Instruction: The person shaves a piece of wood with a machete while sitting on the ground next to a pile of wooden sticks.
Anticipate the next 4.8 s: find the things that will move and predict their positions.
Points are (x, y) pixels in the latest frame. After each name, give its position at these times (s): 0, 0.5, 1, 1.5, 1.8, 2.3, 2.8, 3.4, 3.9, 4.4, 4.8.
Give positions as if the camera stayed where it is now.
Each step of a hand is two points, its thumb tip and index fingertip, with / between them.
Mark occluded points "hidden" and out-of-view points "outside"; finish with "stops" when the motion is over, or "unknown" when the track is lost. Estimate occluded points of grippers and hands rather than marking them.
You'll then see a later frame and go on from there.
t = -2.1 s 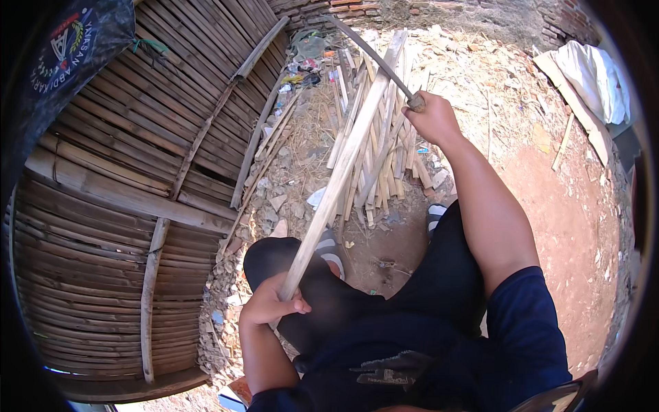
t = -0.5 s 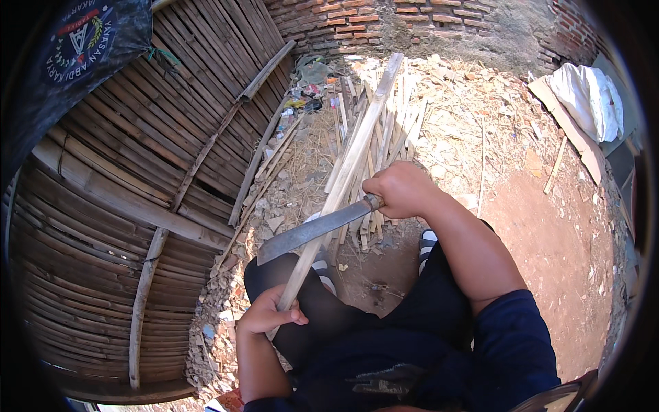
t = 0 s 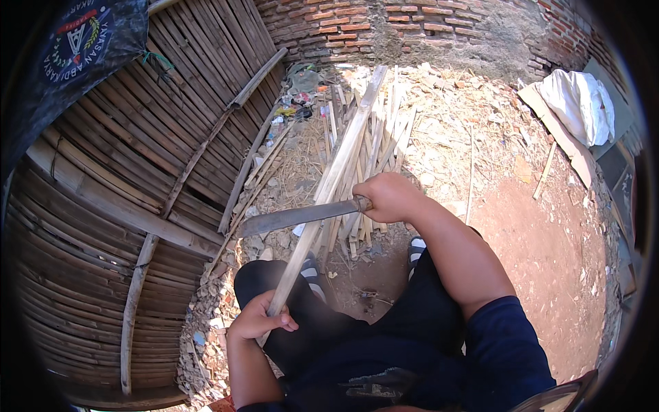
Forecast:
machete: (305, 214) (335, 142) (363, 121) (338, 134) (301, 199) (337, 137) (371, 117) (357, 122) (317, 167) (304, 246) (322, 155)
right hand: (367, 210)/(366, 200) (377, 181)/(381, 171) (386, 162)/(392, 156) (377, 173)/(383, 166) (365, 205)/(365, 194) (381, 172)/(383, 161) (389, 158)/(395, 152) (384, 168)/(389, 160) (372, 190)/(374, 181) (364, 222)/(360, 209) (373, 187)/(376, 175)

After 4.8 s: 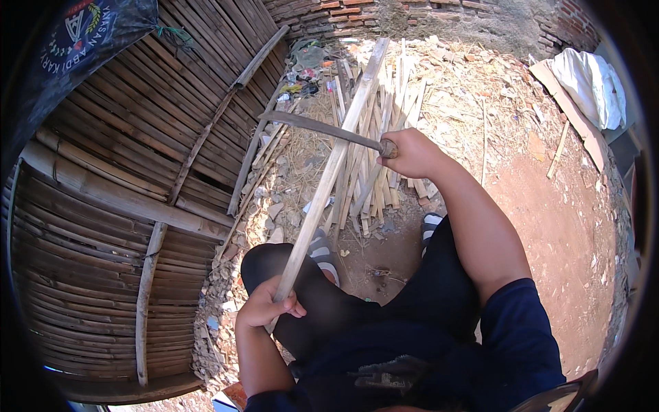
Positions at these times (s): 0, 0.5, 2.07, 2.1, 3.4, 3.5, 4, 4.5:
machete: (328, 130) (373, 97) (315, 229) (316, 227) (341, 127) (370, 90) (346, 114) (311, 191)
right hand: (383, 163)/(386, 150) (394, 139)/(401, 132) (376, 198)/(373, 183) (376, 201)/(373, 185) (388, 162)/(394, 152) (397, 140)/(405, 132) (390, 151)/(400, 144) (374, 189)/(373, 176)

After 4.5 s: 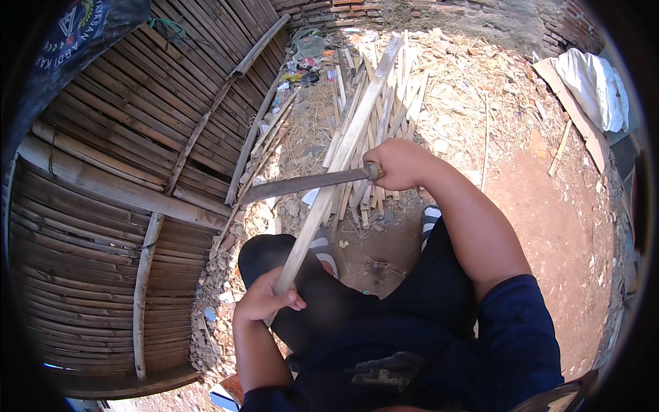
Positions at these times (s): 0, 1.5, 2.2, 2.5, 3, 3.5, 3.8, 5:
long pale wooden slat: (340, 164) (340, 162) (339, 161) (340, 165) (345, 159) (322, 149) (327, 157) (347, 165)
machete: (310, 181) (350, 97) (323, 137) (329, 131) (313, 228) (317, 158) (342, 104) (316, 196)
left hand: (295, 295)/(299, 281) (294, 298)/(297, 283) (295, 298)/(301, 278) (296, 297)/(298, 280) (291, 301)/(296, 287) (281, 300)/(292, 282) (286, 297)/(292, 283) (293, 298)/(297, 285)
right hand: (374, 180)/(374, 167) (395, 139)/(400, 129) (385, 165)/(387, 149) (388, 157)/(391, 144) (378, 199)/(374, 184) (383, 172)/(383, 158) (391, 142)/(397, 134) (379, 187)/(379, 170)

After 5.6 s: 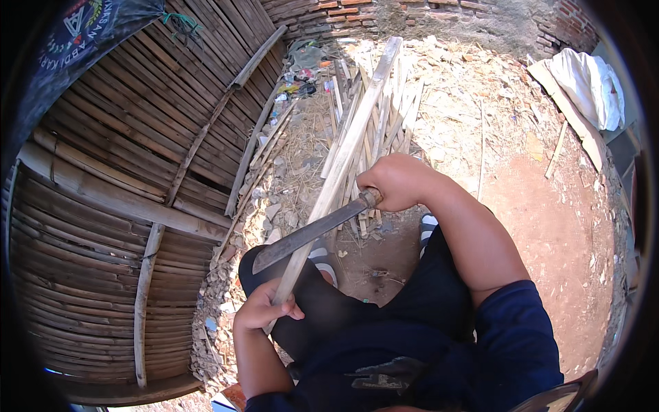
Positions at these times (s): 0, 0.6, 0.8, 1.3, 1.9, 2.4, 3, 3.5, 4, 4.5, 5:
machete: (312, 230) (314, 219) (363, 95) (315, 210) (313, 228) (322, 145) (349, 107) (374, 83) (319, 180) (315, 199) (344, 116)
right hand: (380, 201)/(371, 185) (382, 196)/(374, 181) (398, 137)/(405, 130) (381, 196)/(377, 181) (376, 200)/(370, 187) (384, 166)/(387, 156) (396, 149)/(402, 140) (402, 133)/(408, 125) (384, 182)/(382, 167) (382, 193)/(379, 177) (393, 154)/(396, 141)

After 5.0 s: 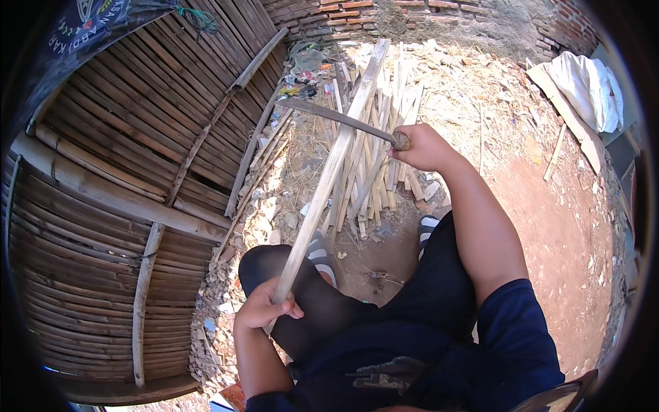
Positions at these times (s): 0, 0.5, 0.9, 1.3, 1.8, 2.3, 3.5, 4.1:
machete: (344, 118) (352, 110) (316, 207) (368, 99) (356, 98) (312, 235) (313, 211) (317, 178)
right hand: (391, 156)/(394, 143) (394, 150)/(399, 139) (379, 197)/(376, 182) (396, 143)/(405, 137) (392, 142)/(400, 135) (373, 206)/(369, 193) (376, 202)/(375, 186) (379, 191)/(379, 175)

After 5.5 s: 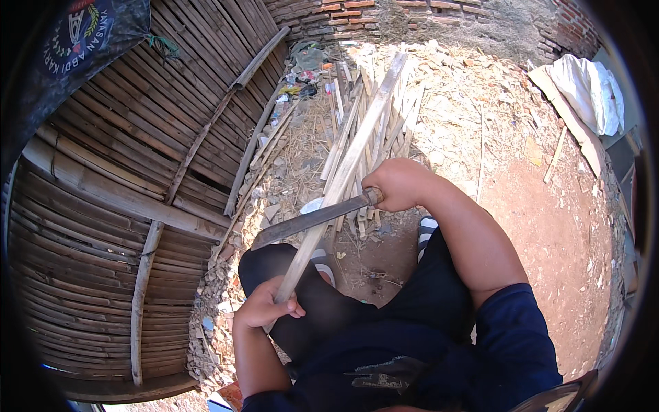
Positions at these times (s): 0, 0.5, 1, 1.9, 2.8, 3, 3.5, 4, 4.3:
long pale wooden slat: (343, 176) (338, 174) (342, 179) (342, 190) (333, 183) (334, 174) (338, 173) (339, 180) (342, 172)
machete: (314, 217) (332, 142) (353, 111) (312, 231) (370, 98) (308, 200) (342, 119) (345, 112) (315, 228)
right hand: (379, 205)/(374, 189) (387, 171)/(390, 157) (390, 153)/(397, 140) (375, 217)/(370, 199) (395, 142)/(400, 132) (376, 194)/(373, 179) (386, 161)/(392, 149) (384, 158)/(389, 145) (379, 200)/(382, 184)

